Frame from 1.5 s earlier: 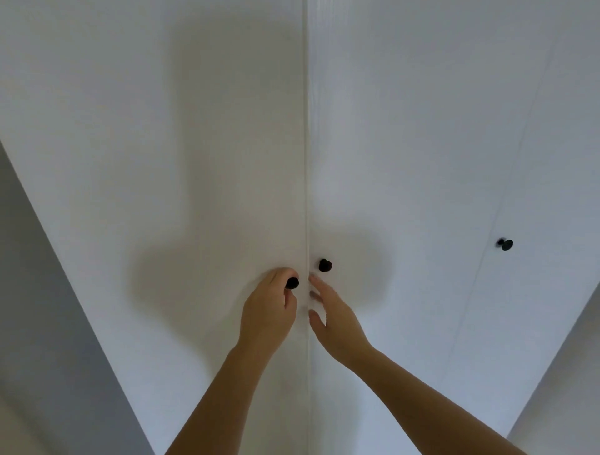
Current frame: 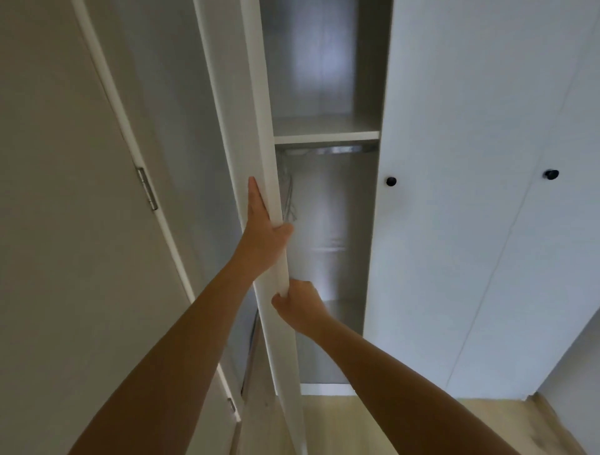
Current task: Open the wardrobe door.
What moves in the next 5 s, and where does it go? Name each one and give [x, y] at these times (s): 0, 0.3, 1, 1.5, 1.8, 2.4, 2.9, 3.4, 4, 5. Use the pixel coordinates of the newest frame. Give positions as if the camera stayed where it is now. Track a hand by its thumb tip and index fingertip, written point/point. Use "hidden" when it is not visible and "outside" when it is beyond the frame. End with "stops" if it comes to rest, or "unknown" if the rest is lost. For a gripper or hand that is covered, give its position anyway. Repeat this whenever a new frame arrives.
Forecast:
left white wardrobe door: [262, 216] [242, 221] [214, 221] [231, 256] [231, 256] [231, 256] [231, 256] [231, 256] [231, 256] hidden
middle white wardrobe door: [450, 206] [450, 206] [450, 206] [450, 206] [450, 206] [447, 160] [448, 166] [484, 180] [541, 179] outside
left hand: [286, 223]/[251, 175] [235, 235]/[227, 204] [155, 240]/[160, 235] [257, 230]/[260, 191] [338, 225]/[345, 199] [387, 199]/[385, 183] [394, 208]/[394, 208] [436, 237]/[425, 248] [522, 277]/[515, 253] outside
right hand: [277, 297]/[275, 292] [230, 305]/[235, 300] [160, 309]/[198, 274] [300, 246]/[309, 217] [380, 219]/[386, 201] [398, 181]/[386, 177] [380, 155]/[423, 124] [429, 173]/[475, 130] [522, 194]/[571, 137] outside

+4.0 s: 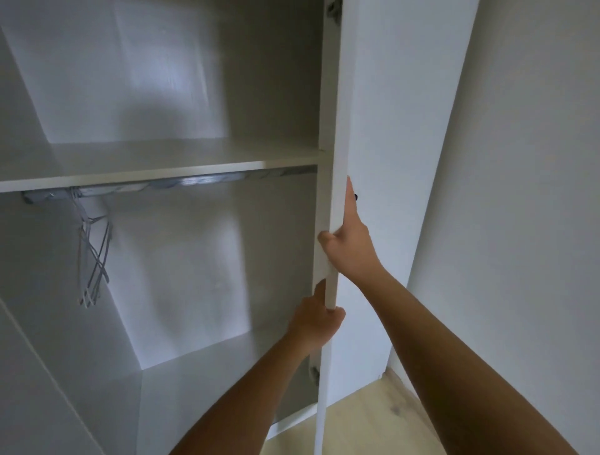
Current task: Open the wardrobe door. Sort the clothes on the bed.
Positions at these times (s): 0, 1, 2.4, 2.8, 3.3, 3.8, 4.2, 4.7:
middle white wardrobe door: [337, 211] [414, 186] hidden hidden hidden hidden hidden hidden
left hand: [340, 308]/[333, 282] [464, 287]/[416, 270] unknown
right hand: [322, 231]/[345, 176] [466, 222]/[460, 219] unknown

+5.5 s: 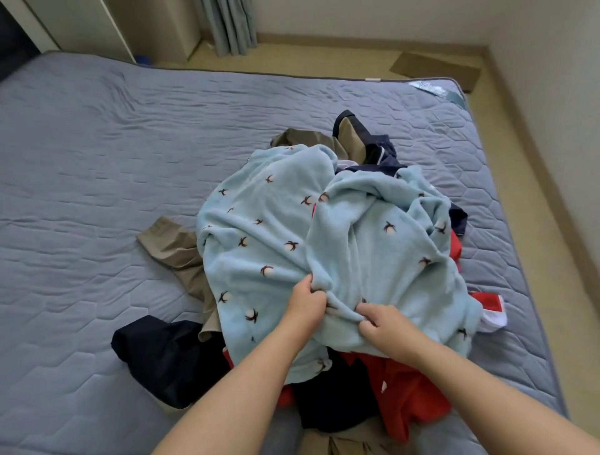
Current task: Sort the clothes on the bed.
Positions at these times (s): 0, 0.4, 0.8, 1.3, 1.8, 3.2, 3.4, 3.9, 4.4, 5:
light blue fleece pajama piece: [389, 258] [361, 298] [245, 227] outside [52, 327] stops
small red shirt: [403, 389] [403, 389] [403, 389] [403, 389] [403, 389] [375, 304] [372, 310] [315, 260] [92, 153] [144, 89]
left hand: [318, 298]/[334, 284] [357, 287]/[361, 314] [141, 322]/[166, 222] unknown
right hand: [363, 323]/[362, 329] [398, 298]/[394, 233] [247, 189]/[229, 175] outside [203, 295]/[218, 275] [362, 283]/[363, 287] [367, 262]/[358, 255] [367, 182]/[356, 160] unknown

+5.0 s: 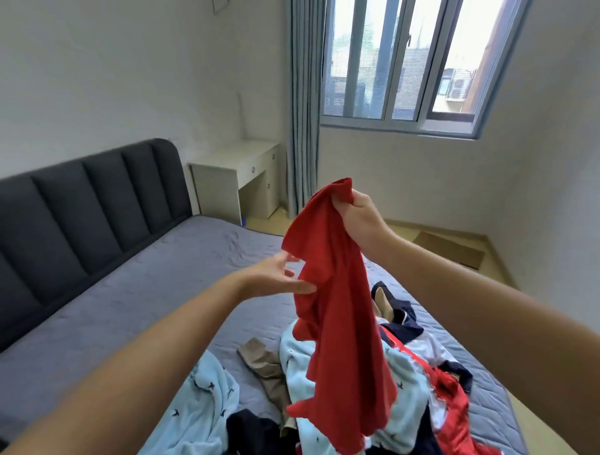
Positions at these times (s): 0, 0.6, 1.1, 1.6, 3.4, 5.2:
light blue fleece pajama piece: [305, 366] [305, 366] [305, 366] [305, 366] [158, 307] hidden
small red shirt: [337, 319] [256, 324] [248, 351] stops
left hand: [316, 289]/[310, 263] [243, 238]/[253, 231] [261, 302]/[253, 275] [337, 427]/[334, 403] [141, 228]/[157, 213] unknown
right hand: [331, 192]/[324, 201] [279, 251]/[267, 254] [308, 308]/[310, 286] [382, 433]/[380, 411] [179, 265]/[176, 272] unknown

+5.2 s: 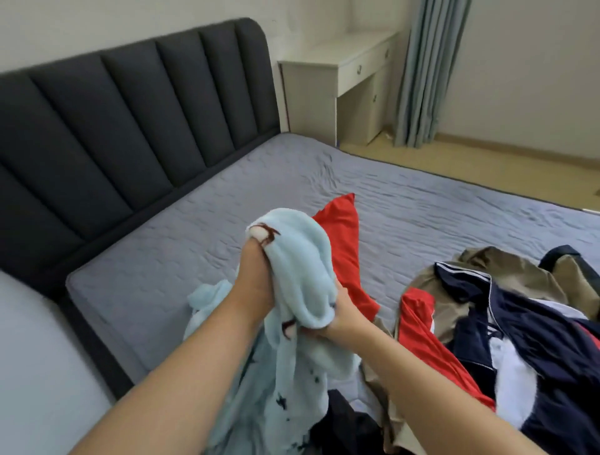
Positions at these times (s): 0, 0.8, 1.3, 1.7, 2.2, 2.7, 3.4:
navy track pants with white stripes: [558, 366] [558, 366] [558, 366] [558, 366] outside outside hidden

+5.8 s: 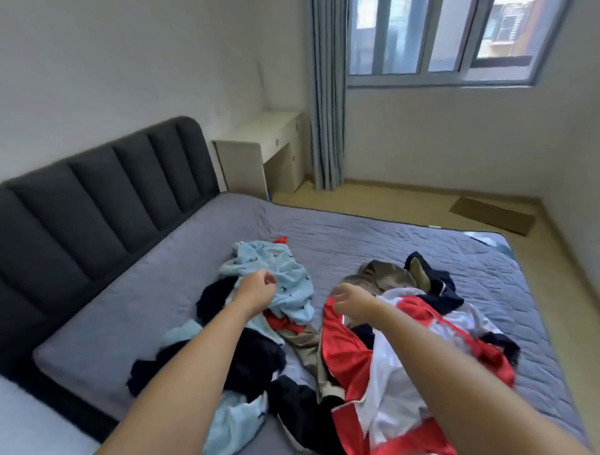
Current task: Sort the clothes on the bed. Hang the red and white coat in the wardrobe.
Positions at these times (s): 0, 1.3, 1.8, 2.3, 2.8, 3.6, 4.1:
red and white coat: [398, 371] [427, 381] [505, 371] outside outside outside hidden
left hand: [274, 287]/[279, 285] outside/[411, 453] [434, 366]/[432, 363] [516, 186]/[511, 199] [487, 188]/[462, 194] [494, 173]/[459, 172] outside
right hand: [340, 308]/[335, 297] [442, 448]/[440, 450] [534, 399]/[529, 394] outside outside outside outside

